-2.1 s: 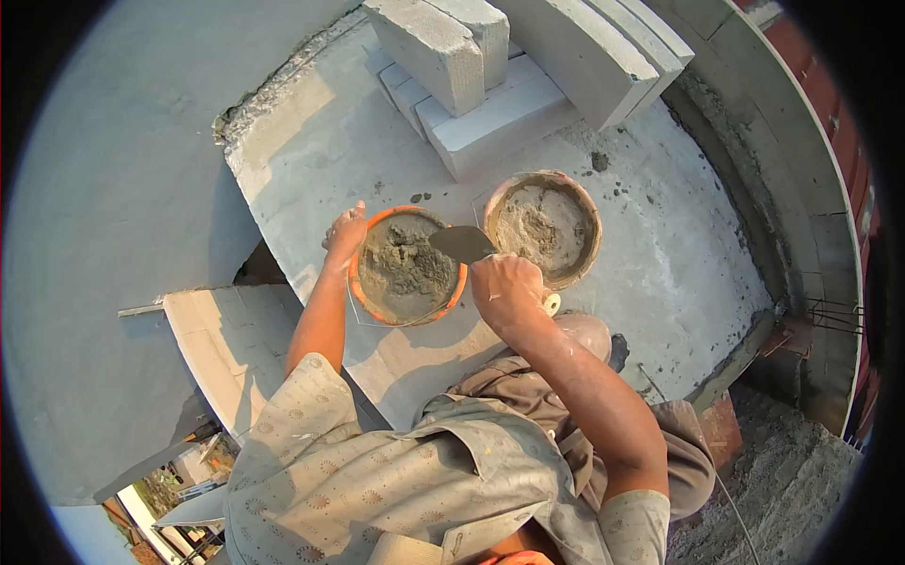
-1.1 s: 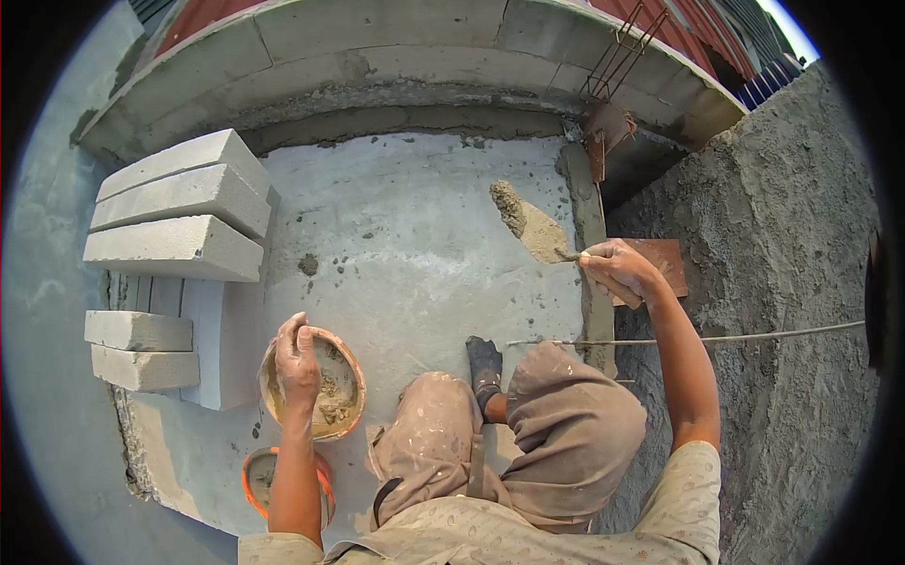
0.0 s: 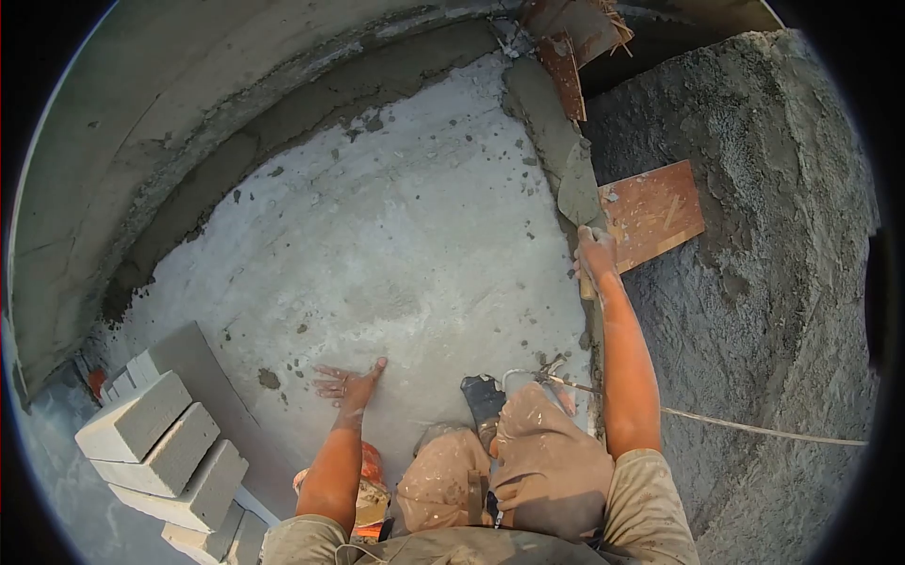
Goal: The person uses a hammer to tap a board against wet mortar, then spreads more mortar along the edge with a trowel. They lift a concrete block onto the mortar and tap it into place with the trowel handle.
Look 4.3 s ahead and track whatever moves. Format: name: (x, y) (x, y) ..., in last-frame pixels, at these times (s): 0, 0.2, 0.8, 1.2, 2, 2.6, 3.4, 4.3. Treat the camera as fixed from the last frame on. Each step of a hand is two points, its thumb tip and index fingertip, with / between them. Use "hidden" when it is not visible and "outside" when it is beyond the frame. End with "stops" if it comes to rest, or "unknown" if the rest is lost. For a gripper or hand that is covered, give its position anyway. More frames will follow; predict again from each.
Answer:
steel trowel with wooden handle: (581, 202) (585, 252) (538, 204) (529, 133) (565, 191) (588, 302) (324, 553) (358, 547)
left hand: (385, 362)/(315, 371) (384, 362)/(315, 371) (385, 361)/(315, 372) (384, 361)/(315, 372) (385, 360)/(314, 371) (346, 370)/(330, 365) outside outside/(381, 554)
right hand: (581, 226)/(577, 241) (579, 271)/(569, 282) (543, 227)/(542, 241) (523, 157)/(530, 160) (553, 210)/(547, 221) (586, 346)/(580, 341) (355, 558)/(343, 550) (369, 546)/(369, 539)

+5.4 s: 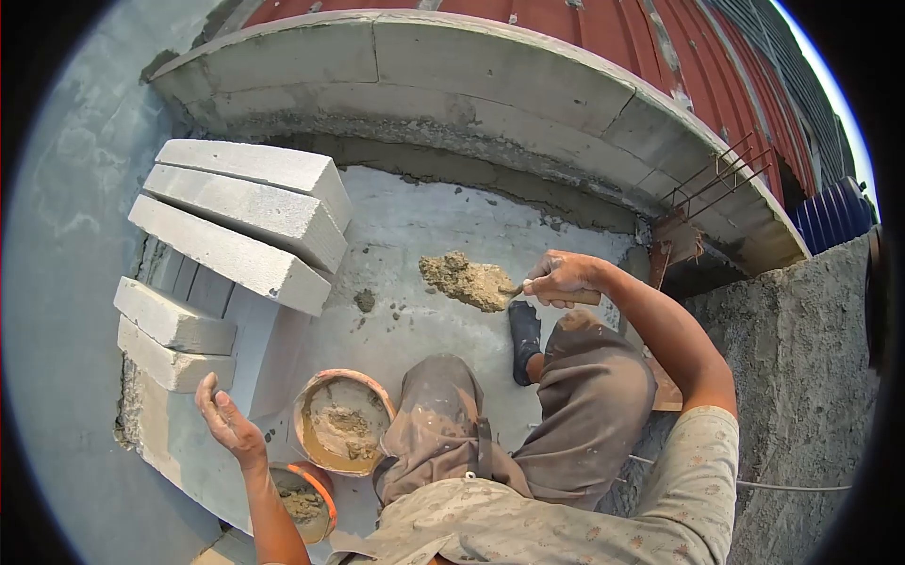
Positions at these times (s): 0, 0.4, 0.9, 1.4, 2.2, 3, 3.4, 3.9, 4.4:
steel trowel with wooden handle: (491, 288) (543, 182) (533, 195) (504, 193) (623, 232) (623, 231) (610, 222) (528, 200) (442, 174)
left hand: (218, 396)/(211, 377) (284, 209)/(258, 198) stops
right hand: (528, 291)/(546, 302) (556, 195)/(559, 195) (538, 214)/(539, 213) (509, 203)/(510, 211) (624, 244)/(620, 251) (628, 240)/(624, 247) (612, 232)/(609, 239) (531, 208)/(531, 220) (444, 189)/(448, 195)

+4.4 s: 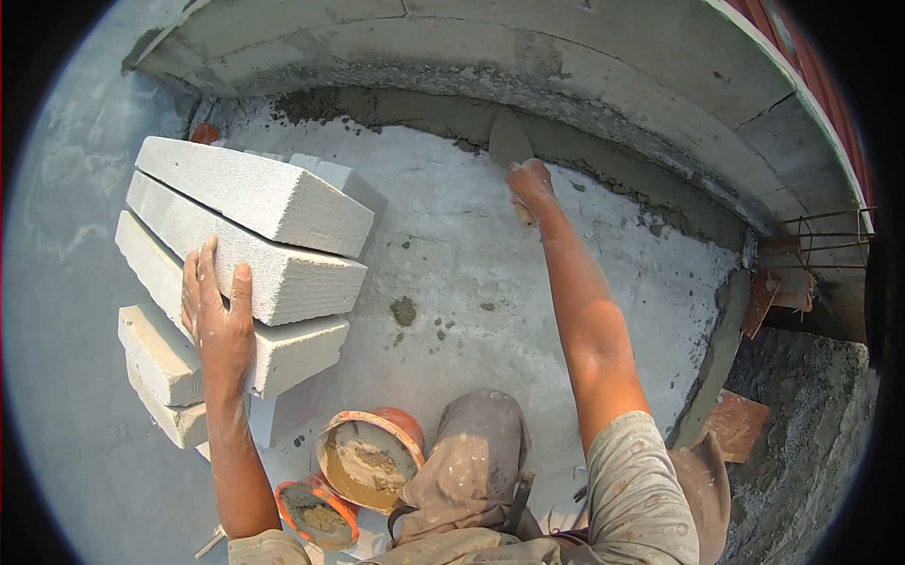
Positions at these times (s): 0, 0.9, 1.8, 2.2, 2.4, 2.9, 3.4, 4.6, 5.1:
steel trowel with wooden handle: (512, 150) (498, 143) (493, 125) (472, 191) (534, 305) (679, 504) (565, 540) hidden hidden
bright orange bucket of dark mortar: (317, 513) (317, 513) (317, 513) (317, 513) (317, 513) (317, 513) (317, 513) hidden (49, 233)
left hand: (246, 268)/(213, 241) (247, 268)/(215, 242) (246, 269)/(213, 243) (242, 272)/(204, 238) (242, 272)/(202, 236) (291, 508)/(258, 492) (315, 544)/(333, 541) unknown
right hand: (514, 173)/(520, 180) (523, 166)/(525, 154) (509, 149)/(518, 144) (521, 232)/(535, 232) (574, 359)/(581, 366) outside/(670, 561) outside unknown

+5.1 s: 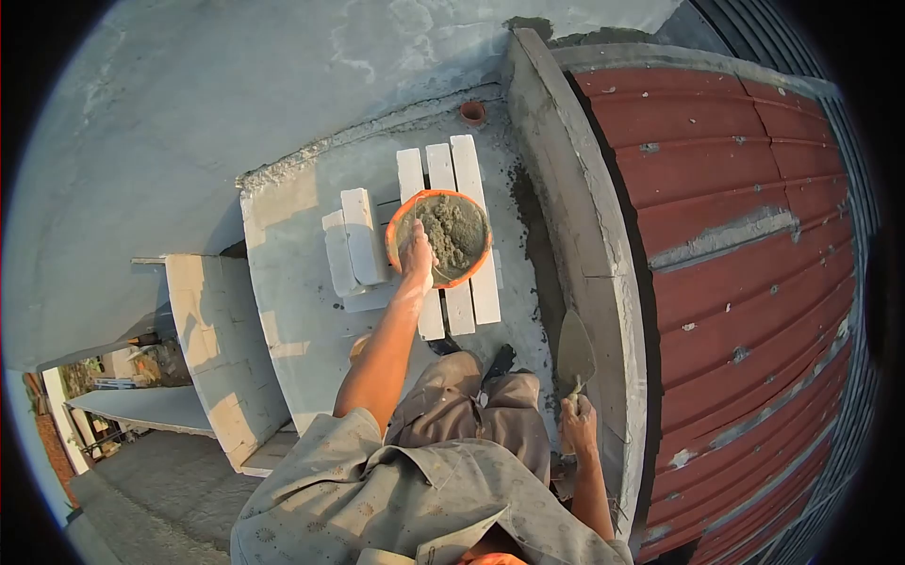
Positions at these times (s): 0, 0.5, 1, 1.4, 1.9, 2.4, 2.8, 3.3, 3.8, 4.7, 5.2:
steel trowel with wooden handle: (577, 363) (459, 229) (476, 227) (528, 188) (531, 178) (454, 247) (446, 263) (518, 201) (512, 122) (499, 116) (501, 132)
left hand: (412, 223)/(424, 242) (390, 264)/(393, 270) (369, 184)/(357, 188) (439, 153)/(422, 139) (444, 161)/(430, 140) stops
right hand: (565, 402)/(566, 407) (472, 251)/(476, 251) (506, 245)/(514, 248) (539, 209)/(540, 216) (527, 184)/(534, 186) (465, 270)/(468, 262) (473, 284)/(468, 283) (536, 216)/(532, 215) (504, 135)/(508, 141) (499, 124)/(499, 133) (498, 139)/(499, 148)

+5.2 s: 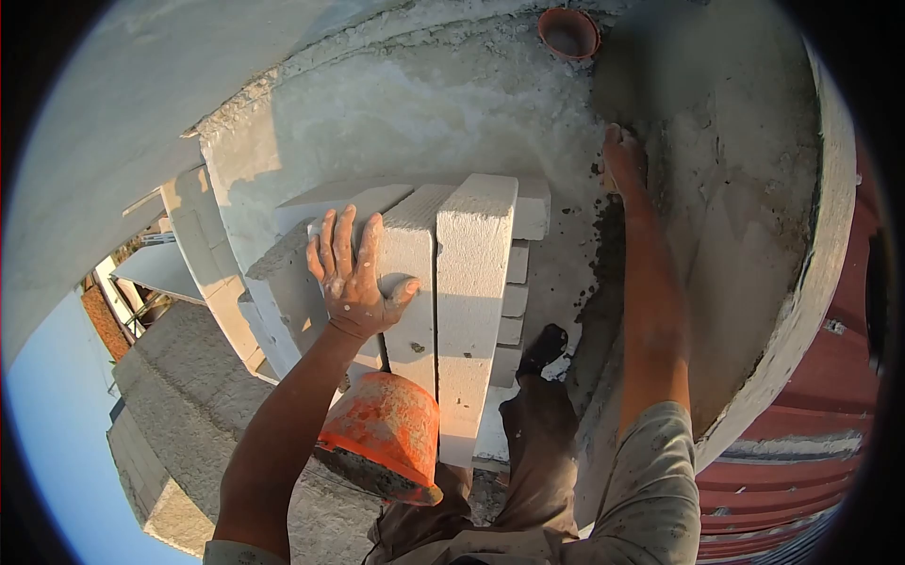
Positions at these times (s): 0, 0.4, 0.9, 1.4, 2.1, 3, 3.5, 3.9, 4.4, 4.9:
steel trowel with wooden handle: (624, 110) (626, 204) (415, 505) (381, 480) (584, 394) (624, 143) (629, 129) (624, 223) (630, 129) (609, 296)
right hand: (611, 128)/(608, 141) (615, 233)/(605, 239) (443, 562)/(457, 544) (396, 524)/(401, 517) (570, 443)/(563, 436) (620, 161)/(620, 160) (623, 141)/(621, 147) (614, 246)/(609, 247) (620, 145)/(613, 150) (597, 325)/(592, 325)

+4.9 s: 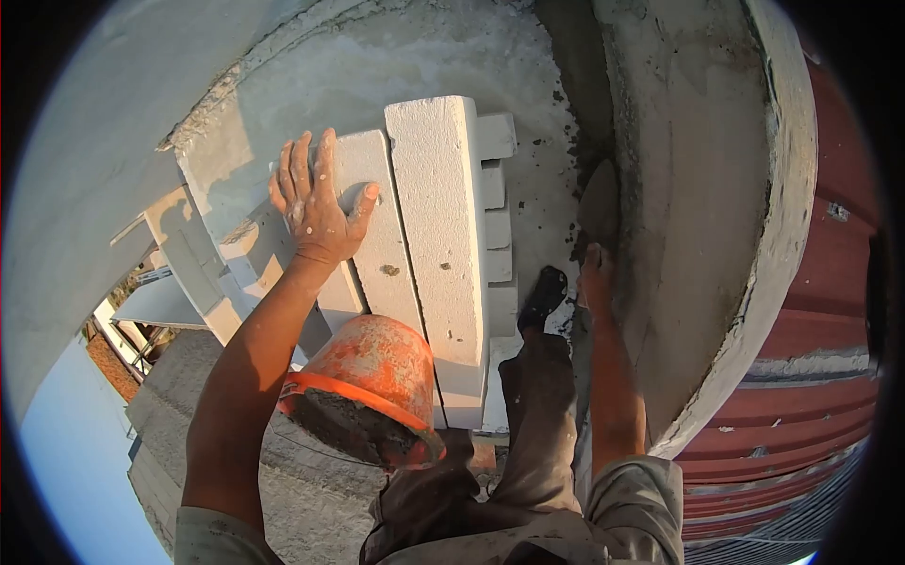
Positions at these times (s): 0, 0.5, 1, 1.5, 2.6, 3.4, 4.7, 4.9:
steel trowel with wooden handle: (598, 216) (413, 464) (374, 440) (469, 461) (599, 213) (597, 130) (399, 431) (389, 440)
right hand: (592, 246)/(587, 251) (450, 536)/(463, 521) (403, 495)/(411, 473) (487, 531)/(498, 504) (596, 230)/(593, 229) (594, 142)/(591, 144) (412, 481)/(420, 454) (409, 487)/(414, 472)

